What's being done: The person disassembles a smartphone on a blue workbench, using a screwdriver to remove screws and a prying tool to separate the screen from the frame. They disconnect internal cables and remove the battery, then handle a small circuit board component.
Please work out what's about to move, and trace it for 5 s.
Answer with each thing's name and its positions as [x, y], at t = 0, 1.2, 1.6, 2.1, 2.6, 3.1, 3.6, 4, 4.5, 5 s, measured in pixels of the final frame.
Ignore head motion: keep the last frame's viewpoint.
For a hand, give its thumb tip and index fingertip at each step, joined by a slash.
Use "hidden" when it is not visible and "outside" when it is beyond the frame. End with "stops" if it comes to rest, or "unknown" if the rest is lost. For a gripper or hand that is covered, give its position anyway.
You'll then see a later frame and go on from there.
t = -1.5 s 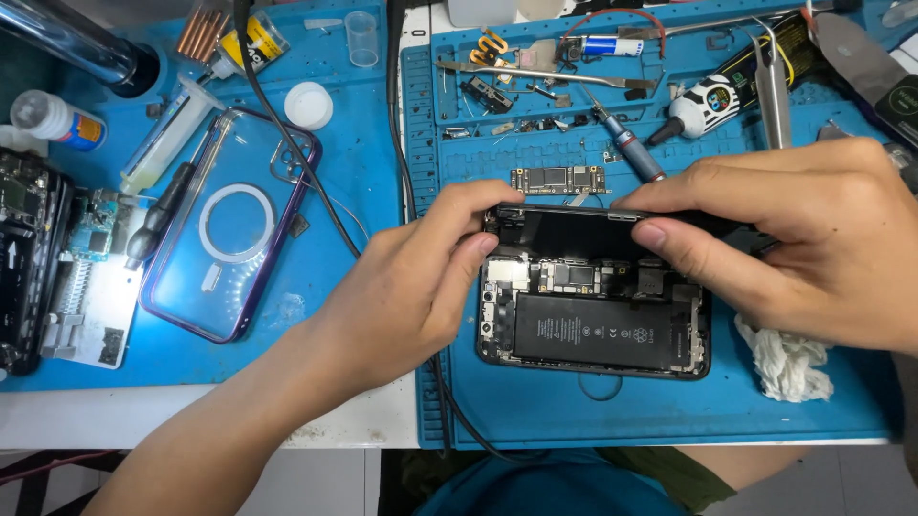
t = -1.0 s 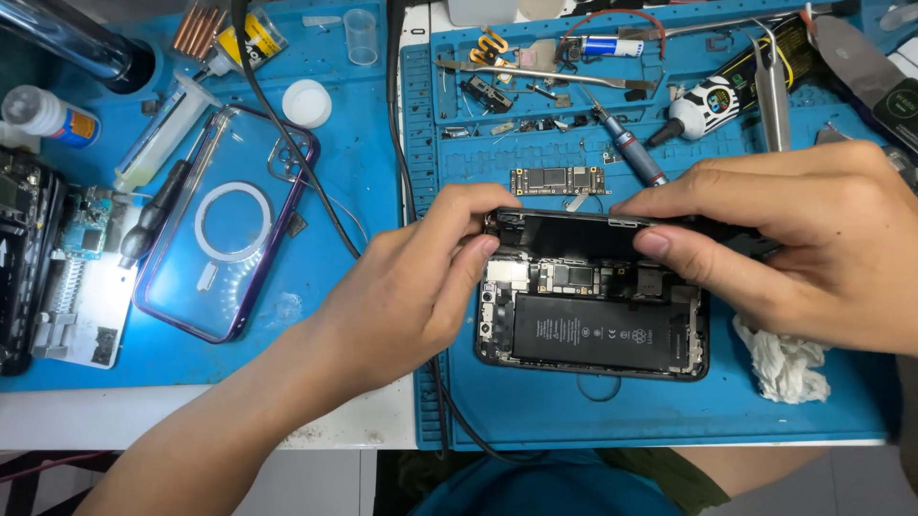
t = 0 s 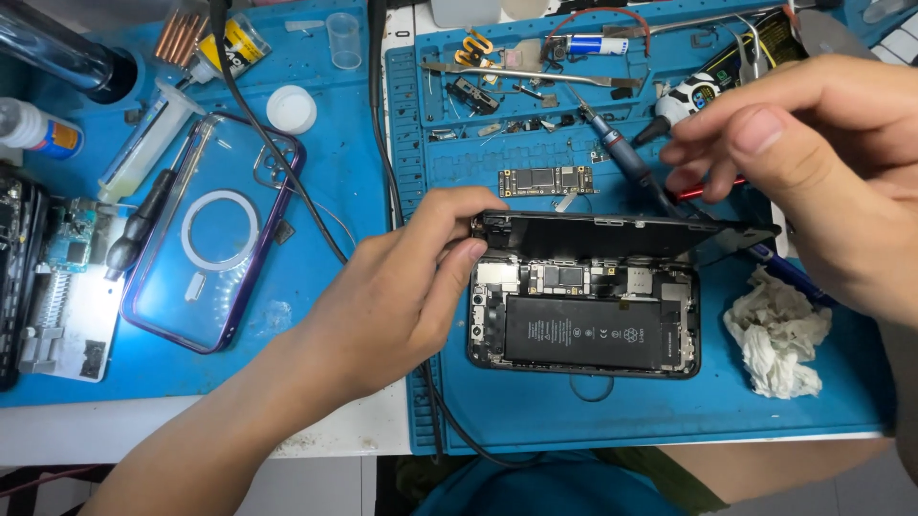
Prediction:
black phone screen assembly: [614, 236] [607, 239] [619, 235] [630, 248] [617, 234] [622, 236] [627, 243] stops
left hand: [477, 253]/[501, 211] [479, 254]/[507, 216] [486, 254]/[512, 213] [488, 266]/[506, 228] [481, 256]/[493, 222] [486, 256]/[504, 227] [486, 259]/[501, 234] [491, 265]/[509, 236] stops
right hand: [738, 117]/[688, 121] [660, 221]/[623, 179] [687, 206]/[643, 156] [714, 285]/[656, 246] [721, 346]/[691, 313] [673, 335]/[625, 294] [678, 346]/[625, 289] [653, 350]/[617, 307] [661, 351]/[628, 308] [673, 364]/[624, 301]

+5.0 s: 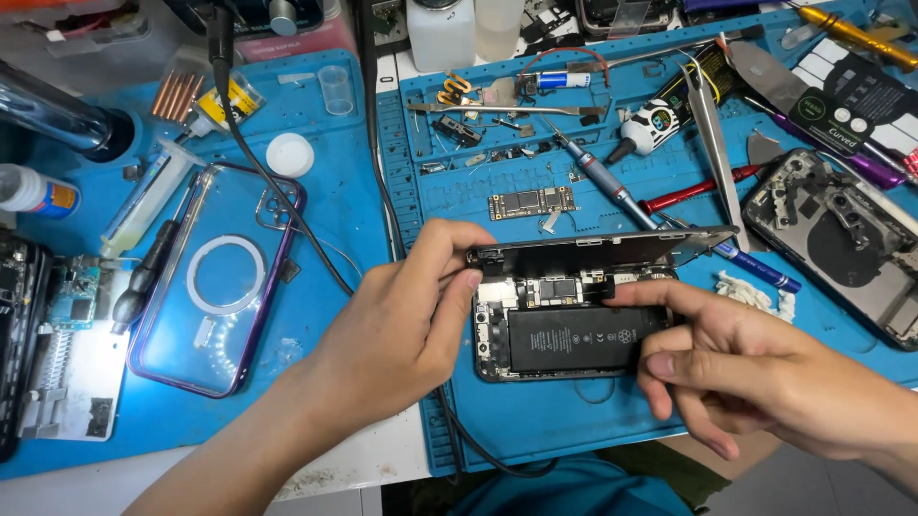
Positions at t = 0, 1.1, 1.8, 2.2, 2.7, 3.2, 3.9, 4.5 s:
right hand: [653, 360]/[602, 306] [657, 336]/[633, 296] [659, 304]/[620, 290] [652, 300]/[621, 288] [639, 300]/[612, 283] [702, 300]/[655, 283] [639, 309]/[617, 292] [655, 312]/[639, 295]

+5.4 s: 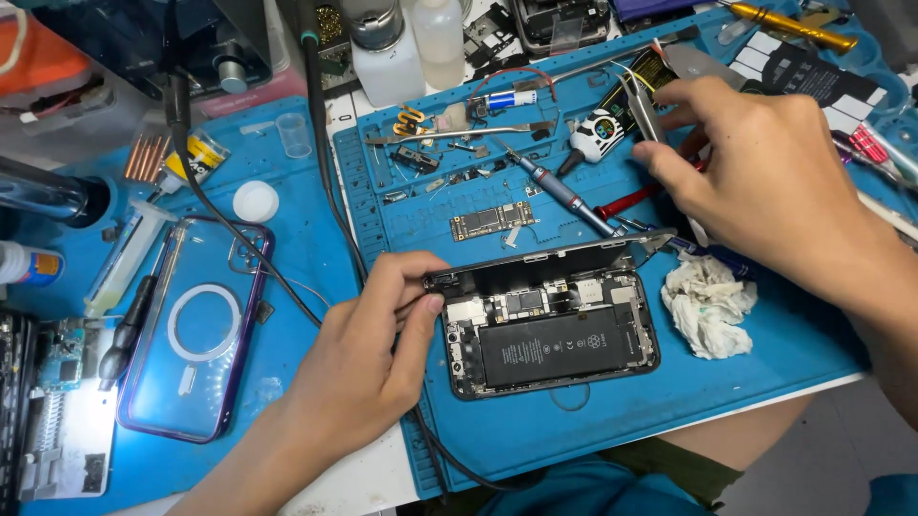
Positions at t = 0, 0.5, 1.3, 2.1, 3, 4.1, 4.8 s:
curved metal tweezers: [653, 132] [677, 124] [646, 148] [665, 154] stops
right hand: [642, 155]/[665, 94] [658, 137]/[669, 72] [641, 154]/[653, 121] [691, 112]/[688, 93] [592, 328]/[591, 321] [555, 323]/[560, 324] [585, 326]/[579, 325]

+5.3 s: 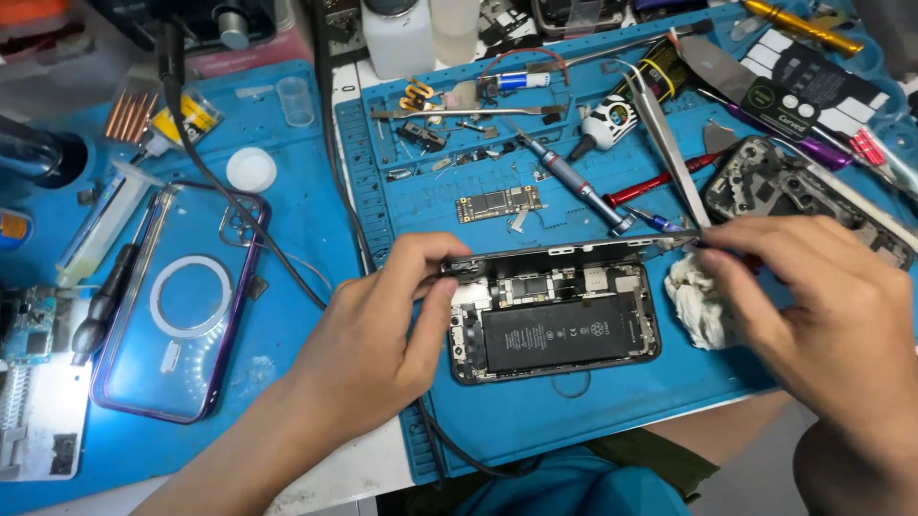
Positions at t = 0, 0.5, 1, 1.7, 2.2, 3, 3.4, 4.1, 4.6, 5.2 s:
black phone screen assembly: [571, 258] [580, 280] [572, 279] [572, 296] [574, 294] [574, 291] [580, 285] [561, 257] stops
red precision screwdriver: [660, 179] [660, 179] [660, 179] [660, 179] [632, 186] [621, 215] [829, 106] [636, 387] [617, 390] [583, 372]
dark blue precision screwdriver: [664, 225] [699, 225] [738, 207] [669, 233] hidden hidden [716, 241] stops
left hand: [455, 292]/[467, 258] [449, 318]/[467, 288] [450, 316]/[467, 284] [451, 329]/[464, 311] [449, 328]/[463, 310] [452, 324]/[465, 309] [455, 318]/[470, 299] [447, 293]/[466, 254] stops
right hand: [709, 255]/[710, 241] [678, 237]/[677, 214] [728, 216]/[727, 193] [677, 251]/[663, 218] [684, 190]/[645, 170] [676, 198]/[637, 185] [855, 113]/[809, 88] [625, 414]/[631, 401] [604, 421]/[610, 407] [576, 425]/[577, 424]

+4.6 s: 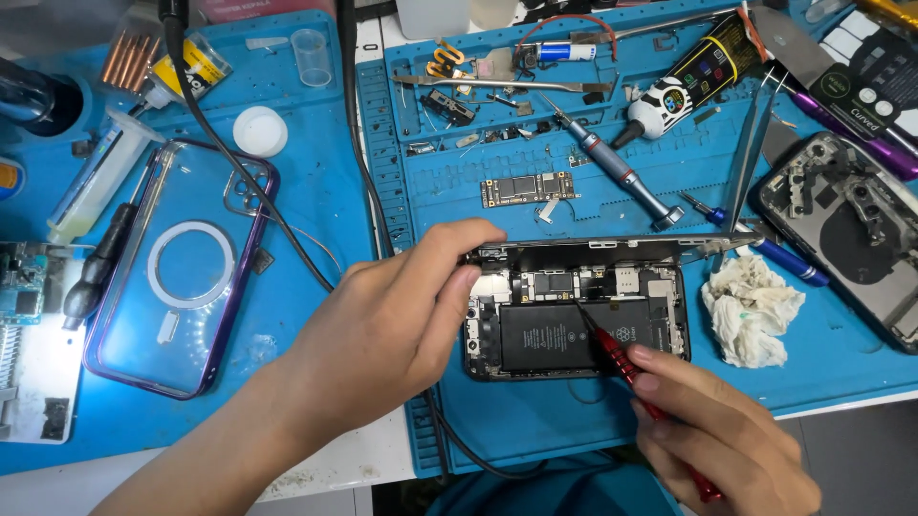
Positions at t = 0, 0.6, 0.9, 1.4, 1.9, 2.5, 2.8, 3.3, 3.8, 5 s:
red precision screwdriver: [645, 400] [607, 375] [610, 376] [634, 393] [636, 398] [620, 382] [615, 380] [615, 379] [629, 384] [688, 325]
right hand: [627, 430]/[637, 418] [594, 430]/[596, 429] [597, 427]/[604, 429] [617, 409]/[626, 416] [617, 409]/[627, 421] [608, 421]/[604, 404] [603, 419]/[589, 398] [606, 415]/[590, 392] [603, 416]/[598, 394] [686, 330]/[711, 334]

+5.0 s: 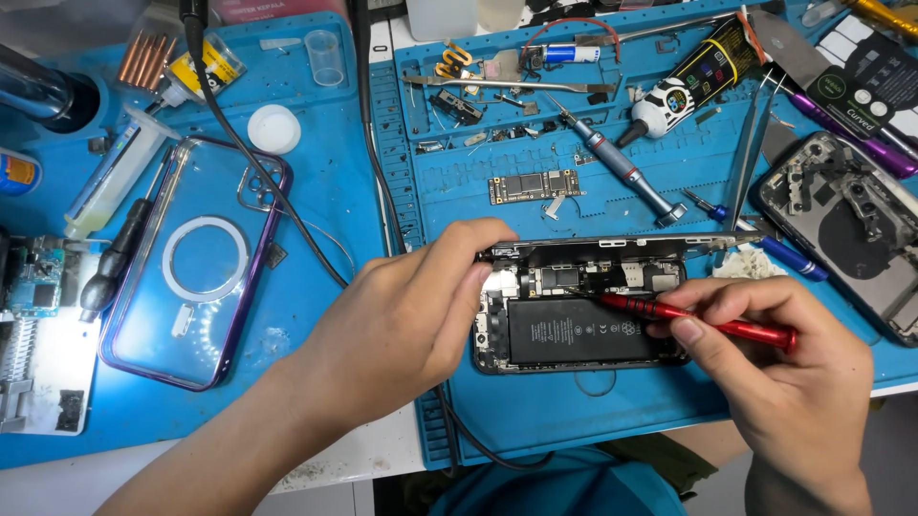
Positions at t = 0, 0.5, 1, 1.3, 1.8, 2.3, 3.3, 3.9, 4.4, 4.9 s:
black phone screen assembly: [612, 249] [618, 249] [619, 248] [619, 248] [618, 247] [617, 247] [530, 142] [497, 64] [483, 69] [488, 69]
red precision screwdriver: [686, 317] [682, 310] [682, 307] [685, 308] [683, 310] [715, 322] [751, 300] [735, 288] [725, 281] [726, 282]
left hand: [483, 278]/[509, 240] [481, 277]/[508, 242] [480, 276]/[508, 242] [481, 278]/[508, 243] [480, 277]/[509, 242] [482, 276]/[500, 239] [427, 167]/[449, 123] [394, 82]/[392, 39] [435, 136]/[383, 61] [427, 132]/[377, 19]
right hand: [684, 322]/[709, 326] [689, 315]/[710, 316] [690, 309]/[705, 308] [693, 312]/[711, 306] [688, 313]/[707, 312] [734, 326]/[762, 326] [742, 300]/[757, 321] [739, 307]/[739, 316] [745, 299]/[747, 318] [746, 302]/[738, 307]

